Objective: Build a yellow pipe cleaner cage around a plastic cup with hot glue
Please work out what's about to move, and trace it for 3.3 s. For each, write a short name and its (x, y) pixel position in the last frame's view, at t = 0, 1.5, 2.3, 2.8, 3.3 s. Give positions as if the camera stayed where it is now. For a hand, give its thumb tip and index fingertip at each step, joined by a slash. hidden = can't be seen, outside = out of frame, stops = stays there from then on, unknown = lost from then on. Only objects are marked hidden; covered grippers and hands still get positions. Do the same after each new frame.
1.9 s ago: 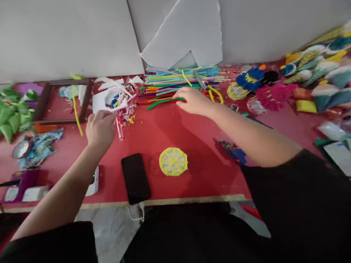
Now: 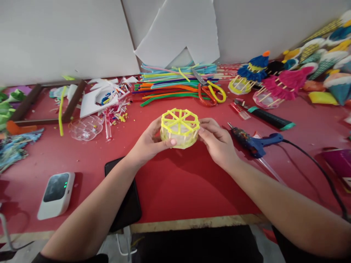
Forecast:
yellow pipe cleaner cage: (180, 128) (182, 130) (181, 136) (175, 143) (175, 145)
left hand: (181, 143)/(173, 116) (168, 131)/(171, 120) (172, 132)/(167, 138) (165, 131)/(166, 139) (164, 133)/(166, 143)
right hand: (196, 130)/(192, 133) (196, 132)/(196, 139) (193, 135)/(193, 136) (165, 85)/(162, 88) (150, 87)/(151, 80)

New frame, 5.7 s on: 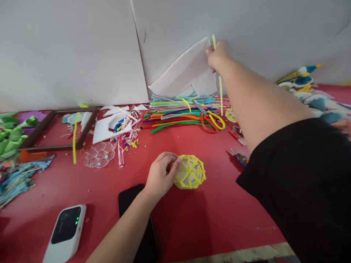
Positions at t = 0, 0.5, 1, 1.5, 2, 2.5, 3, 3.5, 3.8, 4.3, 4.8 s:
yellow pipe cleaner cage: (190, 172) (190, 171) (184, 162) (184, 160) (193, 164) (194, 163) (193, 158) stops
pale yellow pipe cleaner: (219, 77) (211, 76) (206, 40) (193, 118) (255, 187) (254, 187) (249, 183) (245, 174) stops
left hand: (179, 159)/(179, 167) (178, 159)/(179, 167) (180, 158)/(172, 147) (191, 173)/(171, 145) (200, 174)/(186, 155) (199, 171)/(180, 150) (193, 168)/(181, 146) (188, 171)/(192, 168) (195, 175)/(191, 170) (192, 172)/(193, 169) (191, 171)/(193, 170)
right hand: (200, 47)/(201, 57) (198, 51)/(198, 54) (193, 39)/(196, 42) (196, 122)/(191, 113) (209, 176)/(203, 180) (210, 173)/(205, 176) (205, 171)/(200, 174) (205, 171)/(203, 173) (203, 173)/(204, 177) (205, 173)/(204, 177) (204, 173)/(204, 174)

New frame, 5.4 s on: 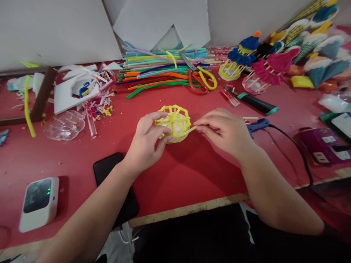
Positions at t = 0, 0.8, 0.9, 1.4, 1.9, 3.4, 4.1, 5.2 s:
yellow pipe cleaner cage: (174, 123) (184, 127) (184, 126) (187, 130) (180, 124) (193, 139) (193, 137) (186, 123)
pale yellow pipe cleaner: (211, 123) (213, 123) (213, 123) (214, 129) (203, 126) (212, 138) (217, 144) (206, 129)
left hand: (166, 136)/(169, 135) (175, 145)/(180, 145) (175, 143)/(179, 145) (170, 137)/(176, 139) (166, 132)/(169, 133) (175, 143)/(178, 141) (174, 147)/(170, 126) (174, 149)/(170, 116)
right hand: (197, 126)/(193, 128) (204, 130)/(203, 118) (204, 131)/(201, 120) (208, 132)/(196, 127) (205, 126)/(202, 128) (212, 136)/(207, 134) (218, 141)/(216, 138) (209, 125)/(201, 127)

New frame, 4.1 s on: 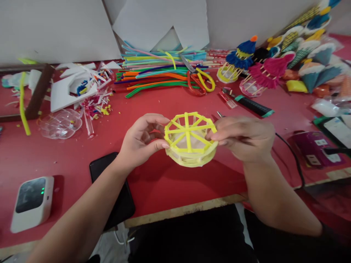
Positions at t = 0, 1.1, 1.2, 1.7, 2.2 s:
yellow pipe cleaner cage: (190, 138) (183, 123) (185, 123) (188, 140) (177, 139)
pale yellow pipe cleaner: (213, 145) (203, 131) (204, 128) (206, 134) (205, 127)
left hand: (172, 148)/(167, 126) (171, 149)/(168, 117) (173, 151)/(167, 112) (172, 176)/(176, 115) (170, 164)/(179, 131)
right hand: (214, 143)/(212, 140) (206, 127)/(198, 128) (207, 125)/(200, 126) (208, 127)/(202, 129) (201, 118)/(203, 121)

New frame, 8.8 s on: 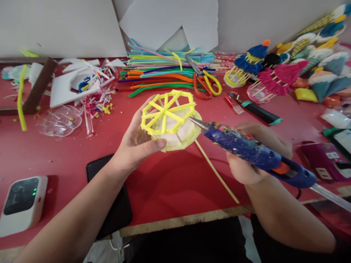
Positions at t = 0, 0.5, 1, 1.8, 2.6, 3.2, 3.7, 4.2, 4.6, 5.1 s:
yellow pipe cleaner cage: (171, 120) (170, 120) (171, 120) (161, 107) (165, 119) (176, 126) (177, 127) stops
pale yellow pipe cleaner: (214, 169) (214, 169) (214, 169) (214, 169) (234, 142) (194, 136) (195, 134) (195, 136) (195, 134) (198, 137)
blue hot glue gun: (254, 153) (259, 151) (258, 146) (232, 134) (232, 134) (232, 134) (232, 134) (232, 134) (232, 134) hidden
left hand: (171, 143)/(160, 97) (170, 143)/(158, 97) (169, 144)/(158, 97) (155, 118)/(153, 113) (158, 120)/(154, 115) (169, 132)/(158, 115) (170, 136)/(159, 120) (181, 144)/(160, 123) (179, 139)/(158, 124) (179, 141)/(159, 126)
right hand: (232, 142)/(232, 149) (237, 139)/(238, 146) (229, 141)/(229, 145) (231, 124)/(223, 118) (240, 96)/(231, 109) (194, 138)/(201, 144) (196, 139)/(199, 145) (195, 139)/(200, 148) (200, 136)/(196, 143) (198, 139)/(196, 137)

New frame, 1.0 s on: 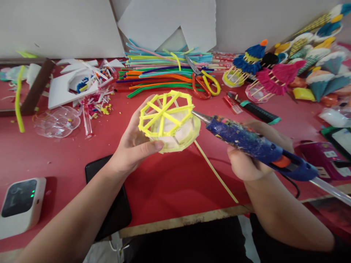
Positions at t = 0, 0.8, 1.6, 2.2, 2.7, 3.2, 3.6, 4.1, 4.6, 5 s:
yellow pipe cleaner cage: (169, 121) (159, 108) (164, 120) (174, 127) (176, 128) (175, 128) (175, 127) (176, 129) (180, 132) (180, 133)
pale yellow pipe cleaner: (214, 169) (214, 169) (232, 142) (193, 136) (194, 134) (194, 137) (194, 134) (196, 137) (198, 142) (197, 141)
blue hot glue gun: (256, 146) (230, 134) (230, 134) (230, 134) (230, 134) (230, 134) (230, 134) hidden hidden hidden
left hand: (168, 145)/(157, 98) (153, 119)/(151, 113) (156, 120)/(153, 115) (168, 132)/(157, 116) (169, 136)/(157, 121) (179, 145)/(159, 123) (177, 139)/(157, 124) (178, 141)/(158, 126) (183, 152)/(162, 130) (181, 147)/(164, 128)
right hand: (228, 141)/(228, 145) (229, 124)/(222, 118) (238, 96)/(229, 109) (192, 138)/(200, 145) (194, 139)/(197, 145) (194, 140)/(198, 148) (199, 137)/(195, 143) (196, 139)/(195, 137) (196, 143)/(190, 143) (196, 141)/(189, 142)

